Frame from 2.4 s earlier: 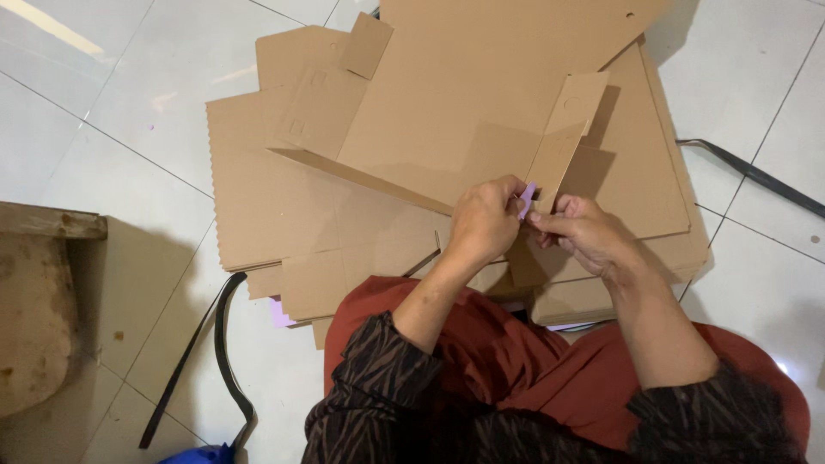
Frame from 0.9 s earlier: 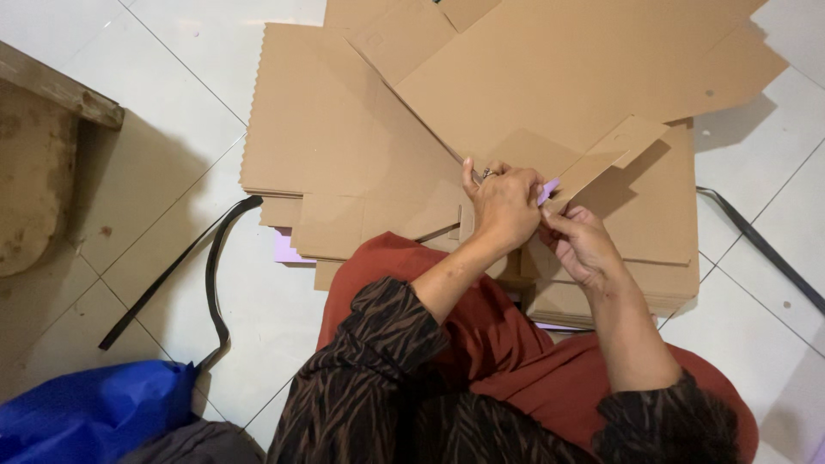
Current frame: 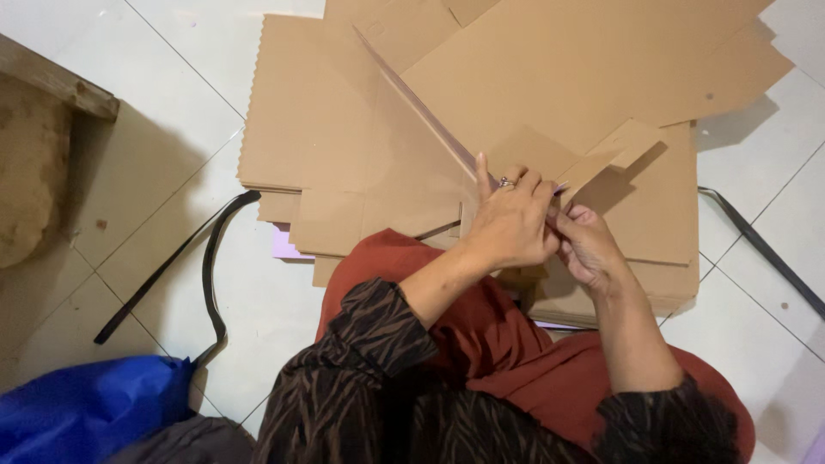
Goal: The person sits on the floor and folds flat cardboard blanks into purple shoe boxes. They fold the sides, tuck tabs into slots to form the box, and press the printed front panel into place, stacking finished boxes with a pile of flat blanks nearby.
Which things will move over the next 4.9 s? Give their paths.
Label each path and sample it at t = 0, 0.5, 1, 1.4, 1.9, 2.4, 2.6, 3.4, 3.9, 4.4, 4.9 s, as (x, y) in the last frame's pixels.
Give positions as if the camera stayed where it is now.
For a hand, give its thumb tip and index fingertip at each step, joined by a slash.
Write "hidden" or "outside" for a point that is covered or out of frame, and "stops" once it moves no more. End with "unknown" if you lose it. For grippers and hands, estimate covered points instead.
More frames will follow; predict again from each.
purple and brown cardboard shoe box: (567, 77) (574, 93) (580, 147) (582, 157) (588, 156) (588, 157) (591, 156) (592, 152) (590, 156) (592, 153) (585, 153)
left hand: (546, 223)/(546, 196) (538, 215)/(541, 210) (493, 269)/(489, 269) (488, 274)/(488, 271) (489, 270)/(484, 275) (491, 273)/(487, 276) (494, 272)/(491, 275) (488, 283)/(498, 283) (490, 280)/(493, 279) (487, 286)/(492, 282) (489, 296)/(493, 291)
right hand: (550, 206)/(554, 212) (592, 189)/(598, 183) (506, 265)/(522, 268) (508, 275)/(501, 266) (510, 267)/(517, 263) (504, 265)/(510, 263) (507, 264)/(517, 262) (521, 286)/(517, 274) (625, 264)/(638, 253) (641, 255)/(635, 247) (619, 232)/(618, 230)

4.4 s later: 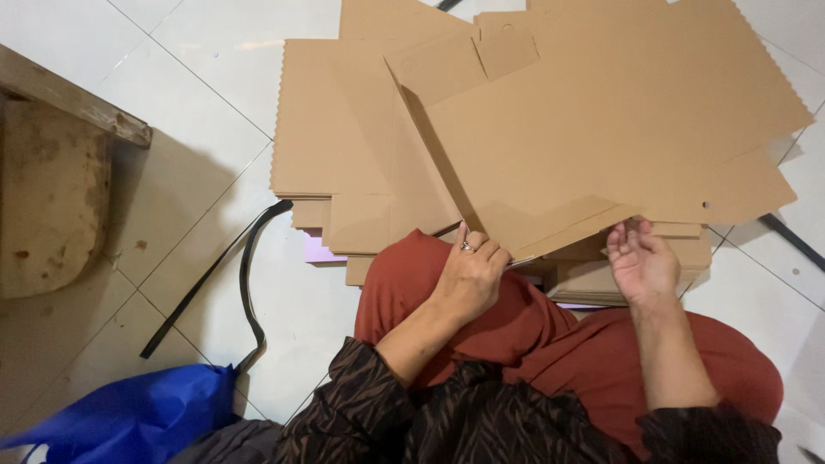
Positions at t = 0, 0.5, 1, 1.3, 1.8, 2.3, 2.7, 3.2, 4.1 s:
purple and brown cardboard shoe box: (586, 129) (580, 128) (596, 128) (601, 124) (567, 123) (558, 130) (557, 135) stops
left hand: (497, 264)/(502, 259) (500, 272)/(503, 267) (496, 273)/(501, 271) (497, 266)/(501, 262) (564, 230)/(536, 218) (558, 220)/(556, 209) (554, 220)/(550, 215) (562, 214)/(551, 217) (558, 224)/(557, 225)
right hand: (645, 228)/(638, 221) (621, 204)/(620, 203) (615, 211)/(634, 208) (612, 220)/(602, 218) (553, 241)/(570, 225) (558, 241)/(578, 228) (559, 229)/(556, 229) (571, 234)/(570, 239) (568, 237)/(566, 234)

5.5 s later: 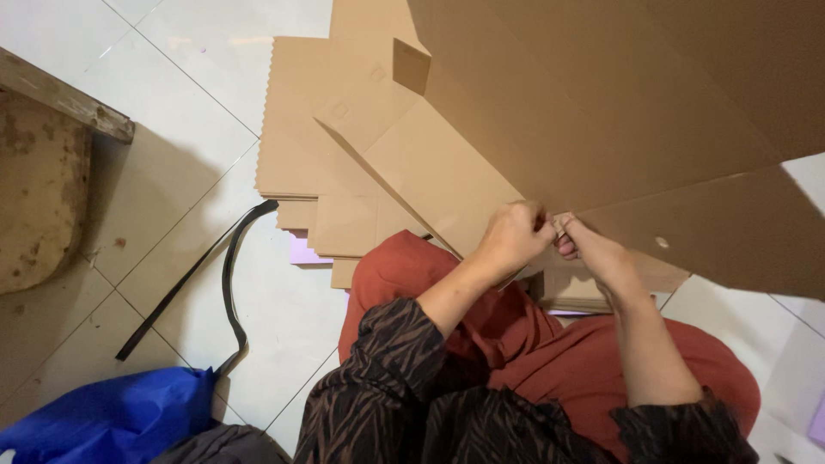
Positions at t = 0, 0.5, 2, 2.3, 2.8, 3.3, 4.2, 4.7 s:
purple and brown cardboard shoe box: (548, 135) (554, 138) (549, 145) (554, 138) (555, 130) (552, 122) (573, 162) (608, 181)
left hand: (549, 223)/(544, 219) (547, 233)/(547, 228) (547, 251)/(544, 244) (544, 242)/(541, 236) (460, 235)/(475, 217) (550, 212)/(560, 188) (467, 225)/(451, 121) (517, 232)/(492, 211)
right hand: (567, 217)/(552, 230) (571, 228)/(557, 239) (570, 228)/(561, 246) (564, 226)/(559, 244) (598, 209)/(598, 218) (564, 237)/(581, 198) (698, 224)/(688, 212) (647, 312)/(762, 216)

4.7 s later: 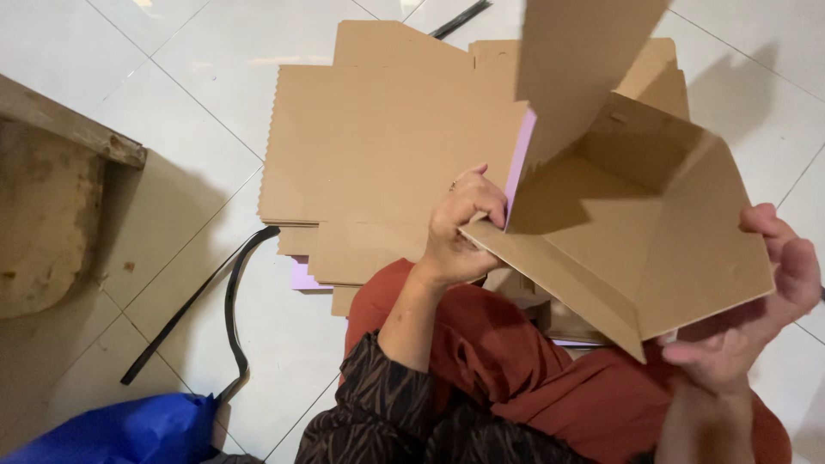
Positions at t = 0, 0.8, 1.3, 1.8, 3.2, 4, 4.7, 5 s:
purple and brown cardboard shoe box: (612, 193) (593, 177) (636, 185) (585, 157) (548, 158) (576, 160) (537, 136) (494, 135)
left hand: (521, 246)/(495, 224) (565, 284)/(543, 270) (580, 228)/(571, 169) (557, 246)/(587, 213) (542, 308)/(568, 303) (558, 318)/(597, 318) (560, 265)/(571, 250) (580, 250)/(593, 204)
right hand: (656, 331)/(778, 230) (677, 342)/(776, 270) (734, 325)/(788, 258) (725, 273)/(779, 255) (618, 314)/(675, 294) (644, 319)/(692, 295) (593, 263)/(595, 256) (584, 266)/(594, 236)

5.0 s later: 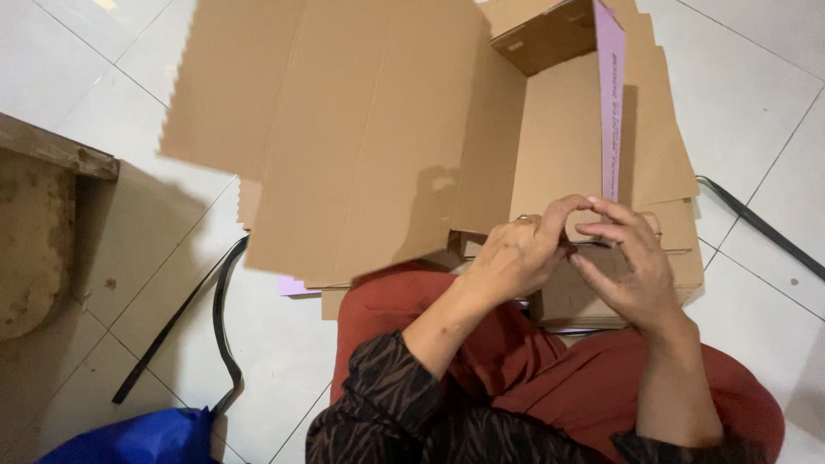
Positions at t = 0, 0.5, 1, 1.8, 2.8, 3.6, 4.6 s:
purple and brown cardboard shoe box: (477, 135) (467, 136) (465, 128) (462, 133) (446, 143) (438, 146) (529, 135)
left hand: (569, 248)/(579, 203) (557, 232)/(569, 225) (566, 222)/(551, 220) (565, 209)/(549, 210) (549, 217)/(545, 220) (547, 236)/(553, 223) (529, 267)/(534, 261)
right hand: (574, 262)/(582, 233) (575, 236)/(604, 222) (543, 235)/(549, 228) (550, 236)/(544, 234) (547, 250)/(545, 249) (551, 249)/(545, 242) (543, 250)/(539, 254)

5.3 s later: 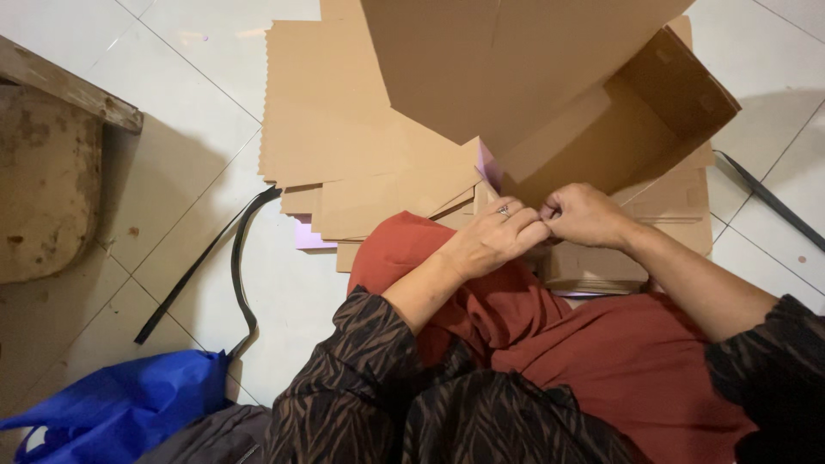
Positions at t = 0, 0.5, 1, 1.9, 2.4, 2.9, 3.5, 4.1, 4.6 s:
purple and brown cardboard shoe box: (567, 110) (567, 110) (579, 118) (590, 120) (616, 133) (616, 127) (586, 105) (580, 106) (557, 111)
left hand: (530, 237)/(537, 230) (523, 226)/(529, 218) (528, 227)/(535, 227) (536, 234)/(544, 237) (545, 240)/(536, 247) (545, 234)/(549, 237) (556, 238)/(556, 234) (545, 238)/(551, 228) (512, 237)/(512, 227)
right hand: (549, 224)/(547, 222) (547, 232)/(550, 232) (554, 235)/(556, 235) (564, 238)/(562, 236) (559, 249)/(555, 248) (569, 236)/(564, 238) (571, 250)/(579, 241) (561, 244)/(568, 241) (719, 187)/(729, 176)

